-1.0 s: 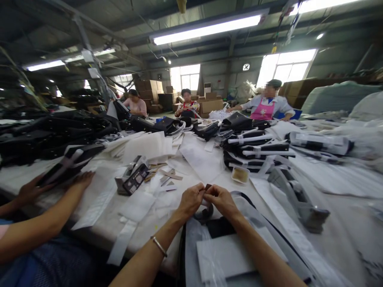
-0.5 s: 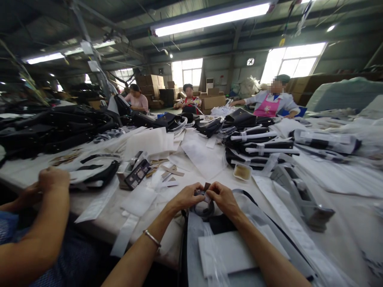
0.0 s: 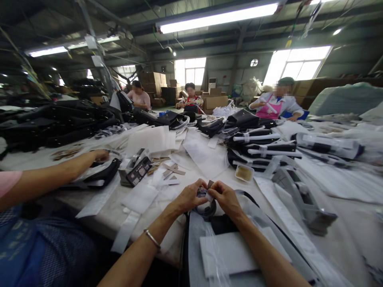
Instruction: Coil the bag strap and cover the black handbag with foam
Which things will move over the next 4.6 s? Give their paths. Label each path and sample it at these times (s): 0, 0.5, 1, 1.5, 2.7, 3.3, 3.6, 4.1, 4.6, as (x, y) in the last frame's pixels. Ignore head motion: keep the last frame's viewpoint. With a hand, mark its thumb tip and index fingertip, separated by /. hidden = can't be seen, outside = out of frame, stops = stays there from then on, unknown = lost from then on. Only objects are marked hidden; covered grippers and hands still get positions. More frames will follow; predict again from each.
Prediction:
plastic-wrapped bag strap: (206, 206) (206, 208) (203, 208) (201, 207) (199, 204) (199, 203) (200, 201) (203, 200) (206, 204)
left hand: (206, 200)/(207, 190) (207, 199)/(206, 197) (205, 208)/(204, 198) (203, 201)/(202, 193) (208, 191)/(206, 192) (204, 193)/(203, 189) (203, 195)/(204, 190) (209, 203)/(208, 196) (205, 206)/(205, 197)
right hand: (209, 190)/(213, 193) (208, 194)/(210, 185) (206, 203)/(205, 201) (207, 199)/(203, 198) (206, 197)/(202, 202) (206, 194)/(202, 196) (206, 194)/(204, 196) (205, 200)/(206, 190) (203, 209)/(206, 203)

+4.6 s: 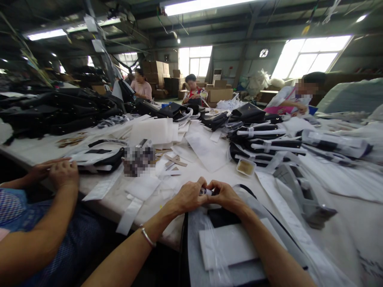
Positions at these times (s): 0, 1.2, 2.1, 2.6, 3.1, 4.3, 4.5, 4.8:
plastic-wrapped bag strap: (206, 195) (199, 187) (196, 191) (199, 190) (195, 190) (198, 191) (195, 193) (193, 192)
piece of clear tape: hidden (323, 189) (331, 239) (206, 188) (197, 185) hidden hidden hidden
left hand: (205, 196)/(206, 188) (203, 187)/(199, 186) (201, 186)/(196, 185) (200, 187)/(198, 185) (198, 188)/(197, 185) (194, 181)/(190, 177) (182, 173)/(182, 173) (185, 174)/(185, 175)
right hand: (204, 199)/(207, 193) (319, 188)/(317, 190) (333, 237)/(337, 246) (208, 193)/(208, 196) (199, 185)/(200, 184) (202, 194)/(201, 184) (205, 176)/(204, 164) (194, 189)/(192, 177)

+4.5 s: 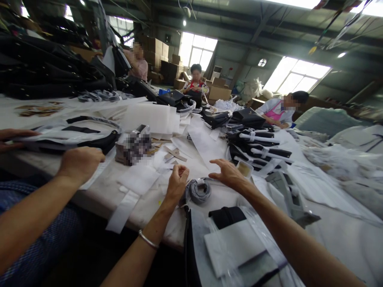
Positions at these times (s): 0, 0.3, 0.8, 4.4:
left hand: (187, 169)/(185, 169) (190, 171)/(188, 171) (200, 182)/(197, 176) (215, 182)/(219, 180)
right hand: (210, 175)/(209, 162) (195, 187)/(193, 174) (258, 205)/(253, 209) unknown

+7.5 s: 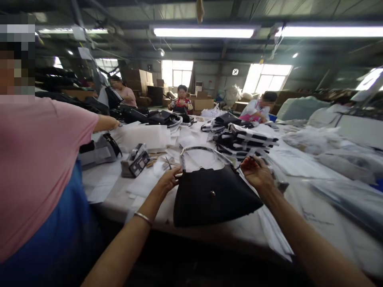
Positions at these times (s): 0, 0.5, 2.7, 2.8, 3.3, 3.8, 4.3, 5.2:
black handbag with gold clasp: (214, 194) (215, 192) (216, 203) stops
white foam sheet: hidden hidden (219, 178) (211, 181) (213, 184) (215, 189) stops
left hand: (183, 167)/(183, 170) (186, 175)/(182, 162) (224, 192)/(229, 185) (223, 197)/(222, 196) (224, 200)/(226, 201) (223, 211)/(226, 211) (218, 193)/(221, 194) (216, 206)/(216, 210)
right hand: (251, 159)/(252, 161) (233, 182)/(230, 176) unknown

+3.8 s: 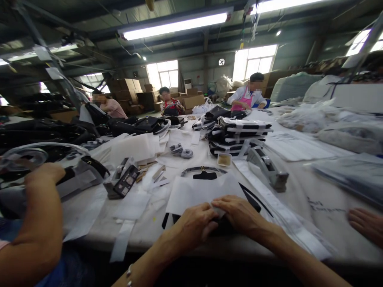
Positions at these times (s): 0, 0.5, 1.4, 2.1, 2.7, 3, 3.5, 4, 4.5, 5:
left hand: (215, 224)/(219, 221) (209, 201)/(213, 202) (210, 215)/(211, 219) (208, 212)/(212, 212) (212, 212)/(213, 211) (212, 216)/(215, 215) (214, 218)/(218, 218) (209, 205)/(210, 203) (208, 192)/(207, 188) (212, 197)/(208, 189)
right hand: (227, 211)/(211, 206) (230, 205)/(214, 204) (217, 211)/(217, 219) (220, 211)/(220, 212) (221, 212)/(218, 215) (220, 210)/(216, 213) (211, 189)/(204, 191) (214, 194)/(208, 193) (212, 193)/(206, 191) (218, 191)/(209, 186)

